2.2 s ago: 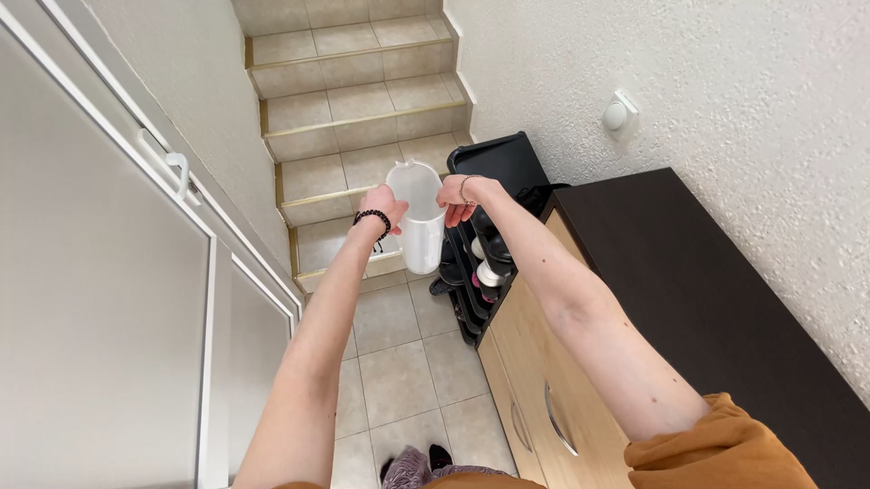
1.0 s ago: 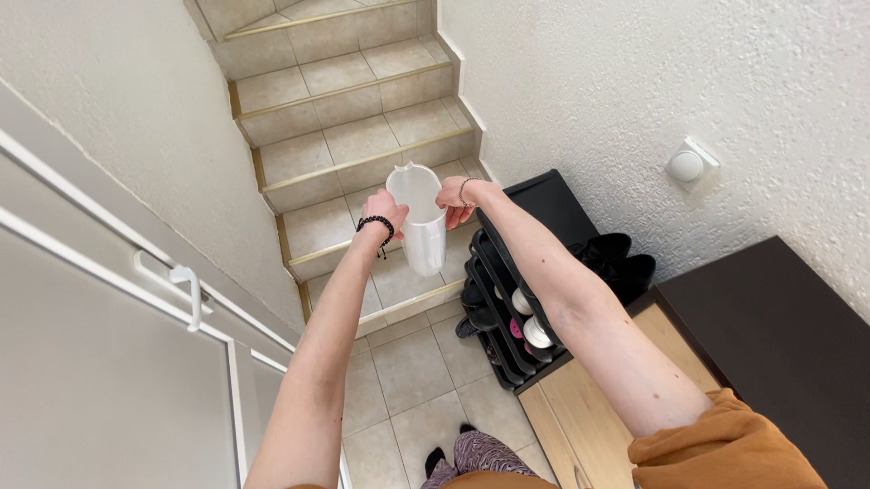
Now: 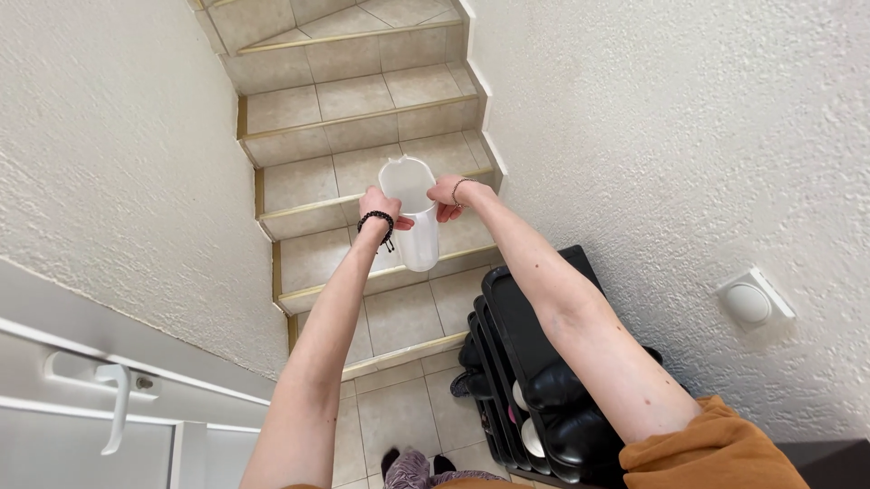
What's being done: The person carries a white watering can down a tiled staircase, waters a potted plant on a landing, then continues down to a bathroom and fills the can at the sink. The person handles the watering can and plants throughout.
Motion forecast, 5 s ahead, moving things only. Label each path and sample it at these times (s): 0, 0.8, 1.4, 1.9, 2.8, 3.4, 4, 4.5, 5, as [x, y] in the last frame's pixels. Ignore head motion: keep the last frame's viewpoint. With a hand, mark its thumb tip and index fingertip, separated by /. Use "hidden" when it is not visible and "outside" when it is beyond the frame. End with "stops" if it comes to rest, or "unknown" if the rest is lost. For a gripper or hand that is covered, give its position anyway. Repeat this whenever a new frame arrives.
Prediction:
translucent white plastic watering jug: [413, 213] [411, 164] [405, 141] [410, 127] [416, 118] [415, 96] [409, 63] [408, 41] [416, 24]
left hand: [406, 209]/[394, 204] [394, 152]/[394, 156] [387, 129]/[383, 126] [393, 114]/[388, 112] [402, 106]/[395, 103] [401, 85]/[399, 88] [395, 52]/[391, 51] [394, 32]/[391, 31] [403, 15]/[399, 11]
right hand: [430, 199]/[433, 204] [427, 153]/[429, 163] [422, 131]/[423, 145] [426, 118]/[428, 130] [432, 109]/[433, 122] [430, 87]/[431, 102] [424, 55]/[425, 70] [422, 38]/[423, 54] [432, 17]/[433, 32]

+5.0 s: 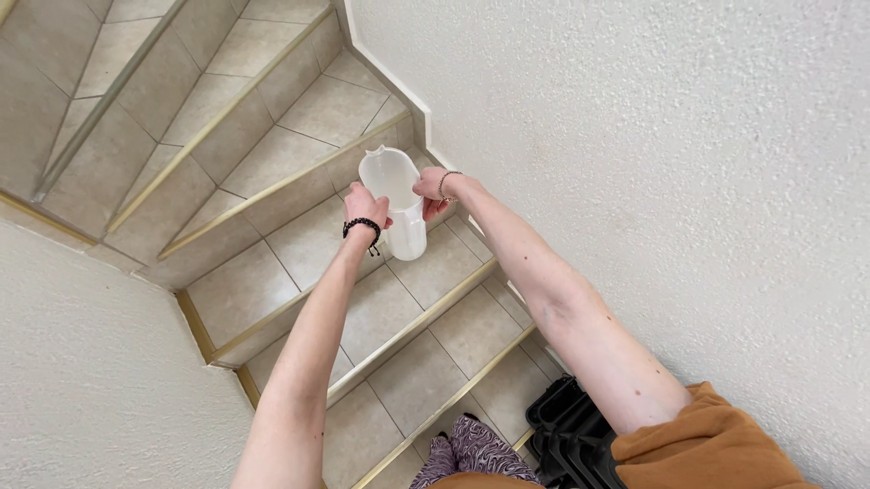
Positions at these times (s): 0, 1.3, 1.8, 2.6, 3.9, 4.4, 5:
translucent white plastic watering jug: [398, 205] [398, 148] [383, 139] [367, 101] [343, 20] [352, 6] [348, 4]
left hand: [379, 202]/[369, 195] [377, 142]/[367, 140] [364, 135]/[354, 131] [346, 95]/[339, 91] [319, 9]/[310, 5] outside outside
right hand: [418, 193]/[420, 204] [415, 133]/[418, 148] [401, 124]/[405, 139] [383, 88]/[388, 108] [362, 7]/[369, 32] outside/[375, 14] outside/[373, 10]

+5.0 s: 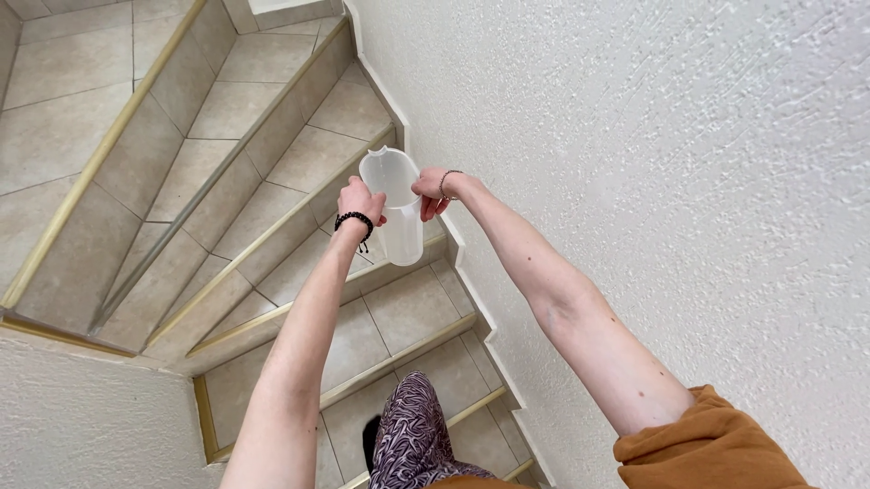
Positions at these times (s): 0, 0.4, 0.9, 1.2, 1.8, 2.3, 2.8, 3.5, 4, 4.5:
translucent white plastic watering jug: [396, 206] [386, 193] [369, 164] [361, 147] [358, 104] [356, 86] [358, 74] [340, 61] [325, 36] [317, 10]
left hand: [377, 198]/[367, 192] [366, 184]/[358, 179] [349, 153]/[342, 151] [342, 135]/[335, 131] [335, 88]/[331, 85] [334, 69]/[326, 65] [336, 60]/[328, 56] [319, 52]/[312, 48] [302, 20]/[297, 18] outside
right hand: [416, 195]/[418, 211] [405, 182]/[408, 199] [388, 155]/[391, 169] [381, 138]/[383, 153] [379, 94]/[383, 113] [377, 74]/[381, 92] [377, 61]/[382, 80] [360, 49]/[365, 71] [345, 29]/[350, 47] [337, 4]/[342, 24]

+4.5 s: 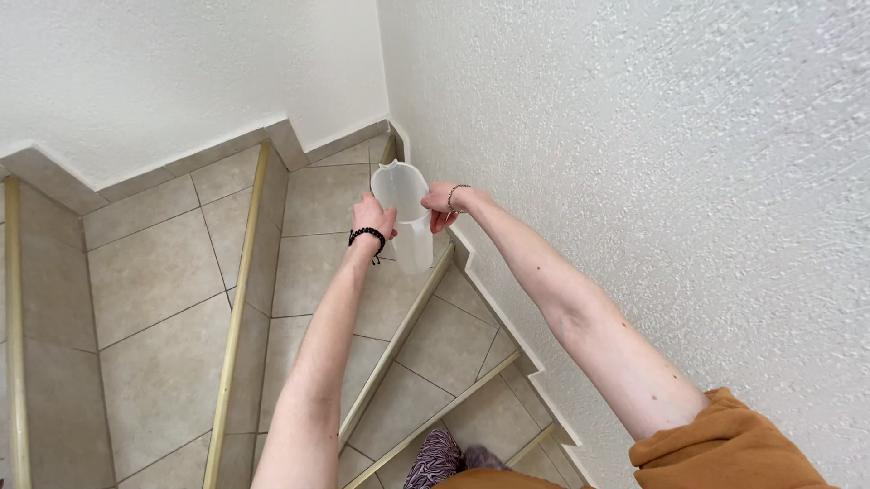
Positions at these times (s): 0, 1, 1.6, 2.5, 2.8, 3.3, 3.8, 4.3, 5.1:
translucent white plastic watering jug: [406, 219] [403, 194] [386, 177] [333, 125] [313, 108] [274, 85] [224, 86] [183, 98] [124, 97]
left hand: [387, 213]/[380, 208] [381, 188]/[370, 183] [367, 172]/[358, 168] [315, 120]/[304, 118] [292, 102]/[283, 102] [251, 77]/[241, 79] [200, 82]/[188, 86] [154, 97]/[141, 101] [92, 100]/[76, 104]
right hand: [425, 208]/[428, 220] [421, 182]/[423, 196] [405, 165]/[410, 181] [352, 111]/[359, 126] [332, 92]/[338, 108] [290, 67]/[299, 84] [239, 67]/[251, 85] [200, 78]/[214, 96] [134, 69]/[152, 88]

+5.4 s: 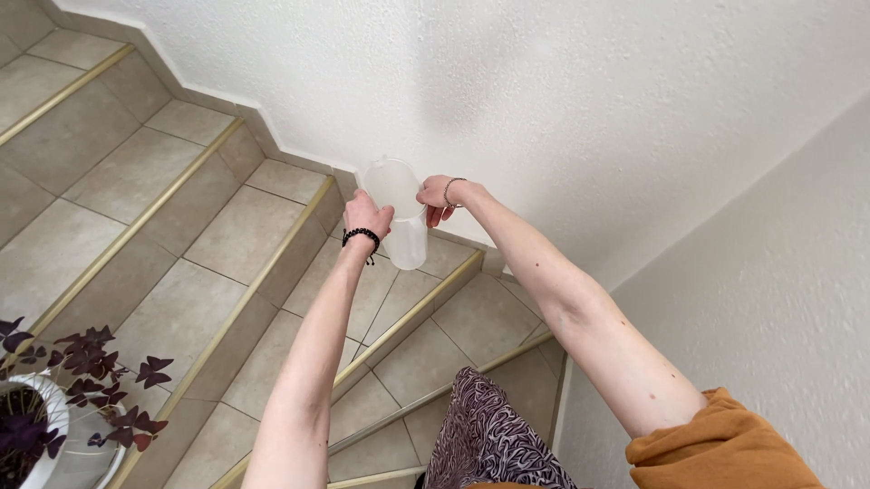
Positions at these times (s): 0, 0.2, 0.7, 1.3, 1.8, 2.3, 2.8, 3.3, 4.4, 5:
translucent white plastic watering jug: [400, 215] [394, 204] [380, 176] [342, 154] [304, 147] [279, 119] [248, 93] [203, 77] [88, 42] [43, 13]
left hand: [382, 211]/[372, 206] [376, 202]/[365, 197] [366, 175]/[356, 173] [325, 155]/[311, 154] [286, 147]/[273, 147] [259, 121]/[243, 122] [233, 89]/[209, 95] [186, 76]/[161, 85] [56, 34]/[25, 45] [13, 8]/outside
right hand: [420, 203]/[422, 211] [413, 190]/[415, 197] [398, 161]/[399, 170] [361, 134]/[361, 148] [325, 129]/[330, 145] [297, 100]/[304, 116] [264, 77]/[272, 92] [217, 54]/[227, 71] [104, 18]/[125, 41] outside/[86, 13]

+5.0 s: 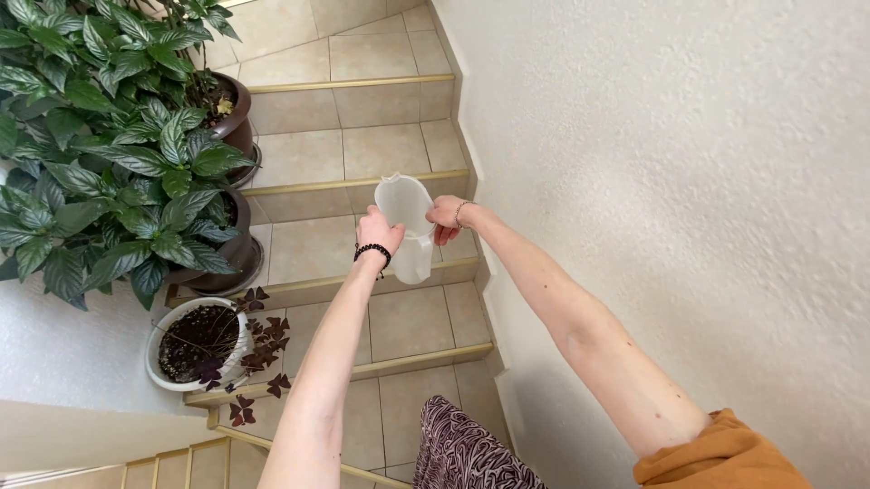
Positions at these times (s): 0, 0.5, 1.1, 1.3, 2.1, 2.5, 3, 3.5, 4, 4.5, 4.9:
translucent white plastic watering jug: [408, 230] [398, 184] [370, 135] [358, 118] [343, 70] [339, 43] outside outside outside outside outside
left hand: [394, 228]/[380, 220] [385, 181]/[369, 176] [354, 129]/[338, 125] [342, 111]/[327, 108] [324, 55]/[302, 49] [320, 28]/[303, 30] outside outside outside outside outside
right hand: [430, 222]/[431, 234] [419, 176]/[423, 189] [393, 123]/[399, 139] [382, 108]/[388, 123] [365, 57]/[372, 74] [360, 29]/[367, 45] outside outside outside outside outside

